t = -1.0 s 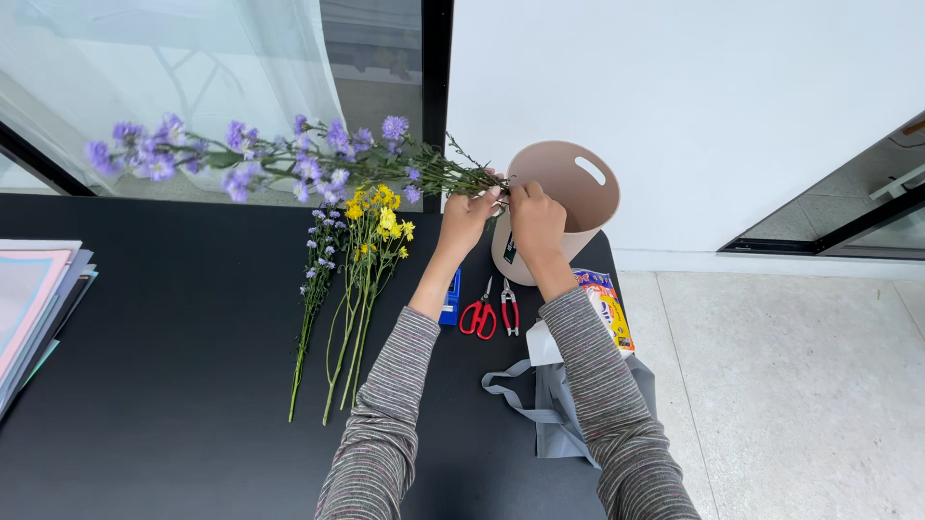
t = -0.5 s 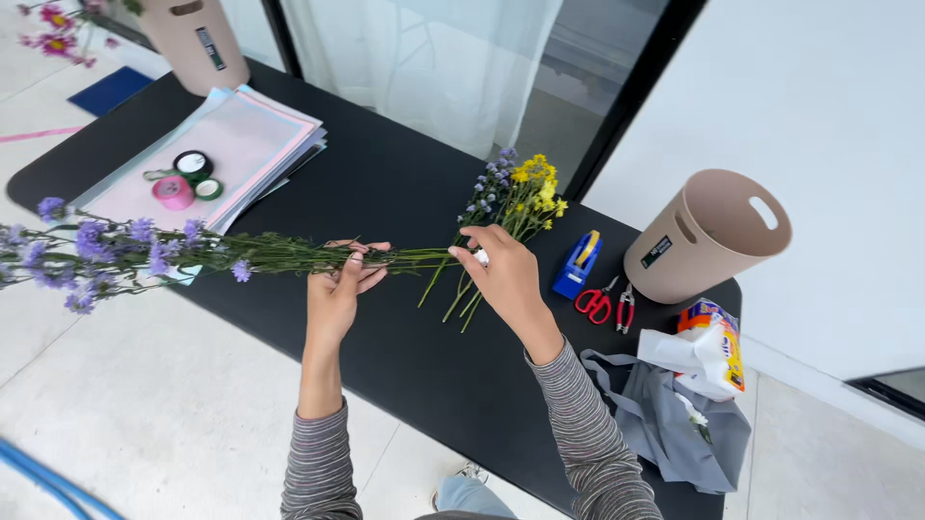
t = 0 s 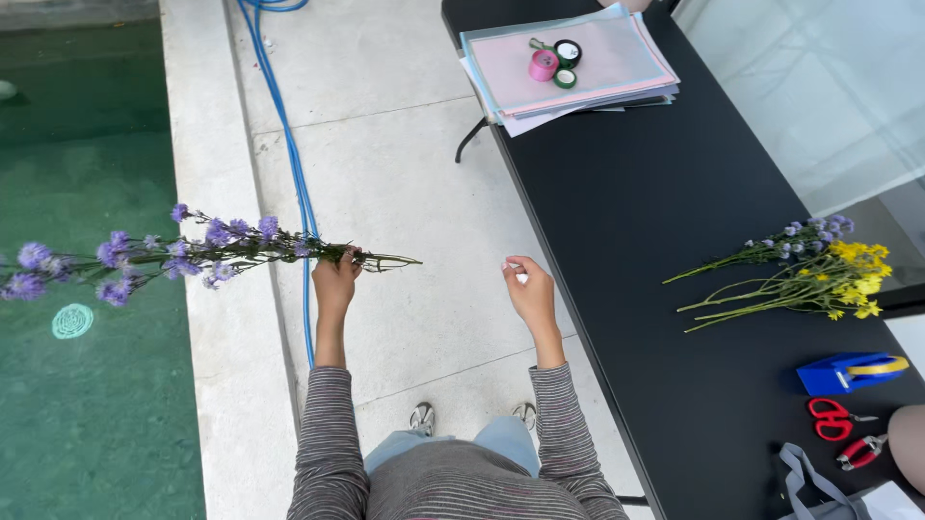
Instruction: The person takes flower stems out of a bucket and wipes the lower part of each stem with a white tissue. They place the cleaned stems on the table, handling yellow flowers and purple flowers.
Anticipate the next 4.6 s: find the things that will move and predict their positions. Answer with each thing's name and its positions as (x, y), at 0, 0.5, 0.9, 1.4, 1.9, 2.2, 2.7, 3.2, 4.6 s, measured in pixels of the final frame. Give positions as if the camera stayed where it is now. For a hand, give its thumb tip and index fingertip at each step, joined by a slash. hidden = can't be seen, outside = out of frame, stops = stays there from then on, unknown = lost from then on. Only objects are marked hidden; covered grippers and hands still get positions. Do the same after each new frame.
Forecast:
bunch of long purple flower stems: (220, 253) (166, 197) (256, 137) (340, 116) (378, 113) (345, 113) (369, 103) (572, 113) (793, 214)
small crumpled white tissue: (520, 276) (412, 258) (412, 257) (412, 256) (413, 255) (428, 279) (451, 285) hidden hidden
left hand: (348, 255)/(352, 256) (294, 242)/(296, 227) (321, 207)/(310, 183) (393, 218)/(400, 217) (409, 222)/(417, 223) (397, 209)/(407, 213) (420, 217)/(434, 207) (540, 204)/(555, 206) (707, 266)/(714, 267)
right hand: (505, 270)/(507, 264) (414, 262)/(411, 245) (405, 259)/(403, 279) (427, 244)/(412, 260) (430, 227)/(410, 250) (440, 254)/(421, 274) (473, 258)/(454, 268) (520, 268)/(509, 268) (721, 255)/(702, 260)

